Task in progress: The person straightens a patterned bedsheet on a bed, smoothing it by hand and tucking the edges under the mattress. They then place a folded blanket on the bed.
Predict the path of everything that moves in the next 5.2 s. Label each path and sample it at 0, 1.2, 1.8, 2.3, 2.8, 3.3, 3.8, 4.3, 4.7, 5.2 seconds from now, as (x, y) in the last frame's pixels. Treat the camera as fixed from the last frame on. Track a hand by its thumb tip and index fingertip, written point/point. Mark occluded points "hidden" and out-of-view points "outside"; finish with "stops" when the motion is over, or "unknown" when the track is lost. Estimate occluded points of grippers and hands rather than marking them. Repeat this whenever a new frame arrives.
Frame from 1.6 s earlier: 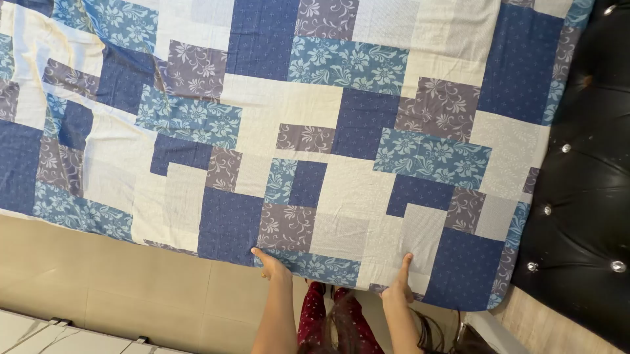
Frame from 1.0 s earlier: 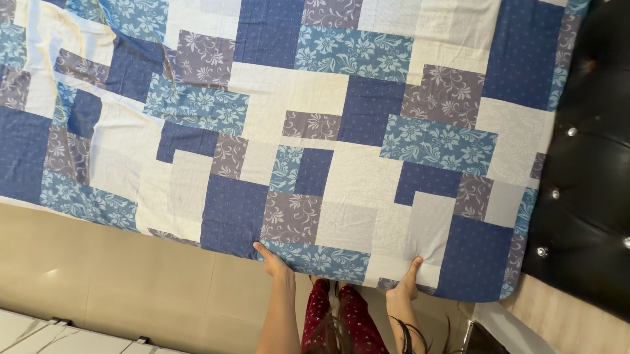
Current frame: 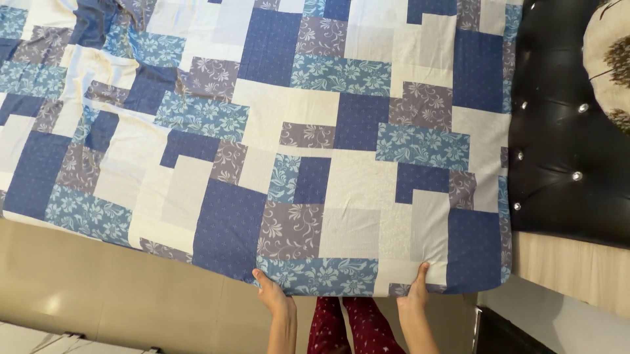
blue patchwork bedsheet: (285, 128) (96, 21) (96, 21) (96, 21) (96, 21) (96, 21) (96, 21) (96, 21) (96, 21) (47, 31)
left hand: (252, 270)/(272, 271) (226, 276)/(209, 271) outside outside outside outside outside outside outside outside
right hand: (425, 264)/(412, 266) (374, 263)/(395, 267) (205, 214)/(231, 192) outside outside outside outside outside outside outside

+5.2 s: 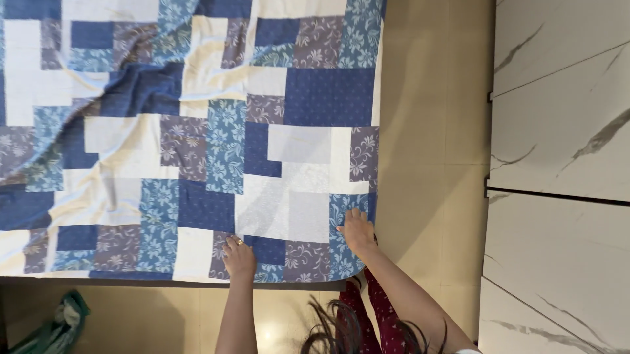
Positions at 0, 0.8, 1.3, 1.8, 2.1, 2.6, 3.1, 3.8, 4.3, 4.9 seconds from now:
blue patchwork bedsheet: (187, 133) (210, 141) (207, 134) (211, 125) (187, 126) (218, 157) (243, 169) (216, 184) (204, 168) (154, 155)
left hand: (251, 248)/(233, 236) (245, 268)/(246, 268) (246, 270)/(247, 271) (249, 263)/(250, 265) (251, 260)/(253, 263) (237, 246)/(233, 228) (209, 258)/(186, 244) (183, 263)/(187, 260) (198, 261)/(201, 261) (165, 264)/(167, 255)
right hand: (338, 230)/(350, 219) (355, 230)/(374, 228) (373, 238)/(373, 238) (374, 240)/(373, 237) (376, 239)/(373, 239) (329, 245)/(309, 221) (272, 269)/(266, 232) (223, 266)/(220, 259) (216, 272)/(223, 258) (224, 271)/(233, 255)

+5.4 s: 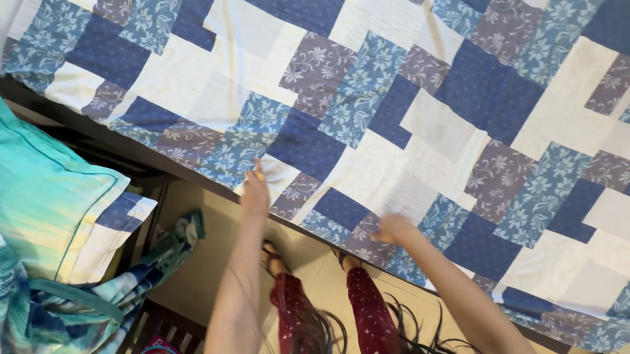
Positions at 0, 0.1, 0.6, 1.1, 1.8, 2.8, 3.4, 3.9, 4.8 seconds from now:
blue patchwork bedsheet: (369, 128) (369, 128) (314, 108) (305, 100) (296, 94) (231, 38) (241, 30) (233, 40) (244, 10)
left hand: (261, 175)/(252, 162) (234, 172)/(228, 145) (216, 153)/(220, 150) (209, 175)/(212, 176) (197, 139)/(195, 122) (59, 68)/(31, 45) (56, 56)/(54, 50) (62, 62)/(65, 57) (98, 50)/(103, 52)
right hand: (369, 236)/(390, 234) (336, 203)/(351, 199) (288, 171)/(289, 171) (279, 191)/(279, 181) (287, 190)/(288, 188) (124, 87)/(155, 76) (141, 79)/(150, 81) (118, 98)/(127, 89) (129, 104)/(158, 92)

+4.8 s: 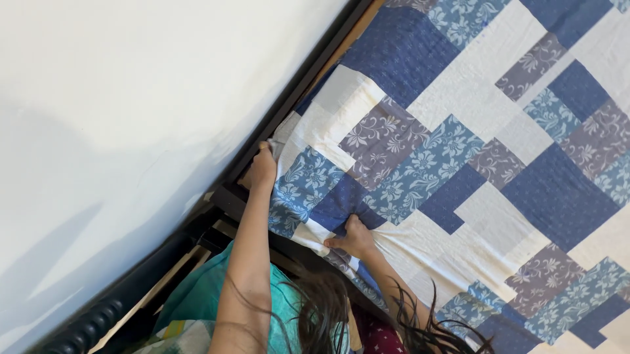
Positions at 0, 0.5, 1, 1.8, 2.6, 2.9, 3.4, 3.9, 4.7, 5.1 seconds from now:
blue patchwork bedsheet: (472, 167) (445, 162) (426, 169) (409, 166) (417, 166) (428, 168) (458, 184) (458, 184) (458, 184) (531, 100)
left hand: (268, 151)/(266, 147) (273, 156)/(254, 137) (249, 168)/(257, 168) (271, 170)/(261, 171) (292, 166)/(301, 171) (291, 171)/(296, 178) (310, 116)/(298, 102) (395, 97)/(401, 64) (370, 29)/(365, 43) outside
right hand: (327, 245)/(349, 226) (330, 199)/(337, 201) (310, 112)/(312, 99) (290, 133)/(299, 107) (303, 146)/(310, 135) (300, 144)/(306, 134) (402, 56)/(430, 38) (466, 54)/(508, 45) (497, 7)/outside (496, 9)/outside

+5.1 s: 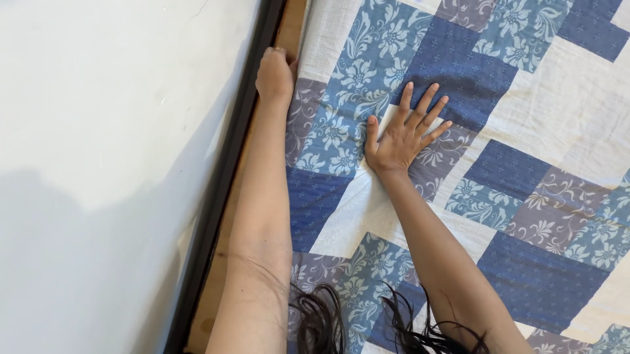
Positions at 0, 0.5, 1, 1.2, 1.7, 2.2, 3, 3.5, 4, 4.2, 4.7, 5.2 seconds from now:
blue patchwork bedsheet: (458, 177) (448, 182) (437, 184) (431, 187) (415, 203) (417, 234) (407, 244) (388, 282) (392, 261) (409, 251) (420, 242) (416, 233)
left hand: (292, 61)/(286, 58) (300, 41)/(284, 49) (286, 36)/(280, 25) (276, 44)/(275, 20) (273, 135)/(272, 142) (275, 130)/(297, 130) (257, 147)/(267, 155) (259, 187)/(256, 185) (258, 152)/(259, 153) (273, 125)/(269, 121) (282, 111)/(277, 110) (277, 102)/(275, 98)

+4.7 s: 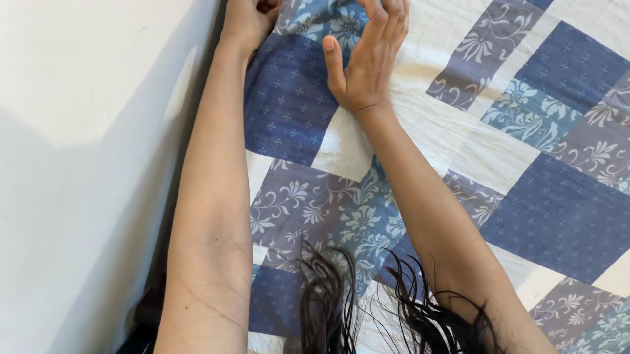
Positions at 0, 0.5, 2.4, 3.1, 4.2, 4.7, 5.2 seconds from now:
blue patchwork bedsheet: (443, 177) (442, 161) (377, 225) (377, 225) outside (570, 11) (570, 11)
left hand: (284, 3)/(278, 1) outside (309, 243)/(273, 214) (403, 92)/outside (425, 78)/(418, 81) outside outside

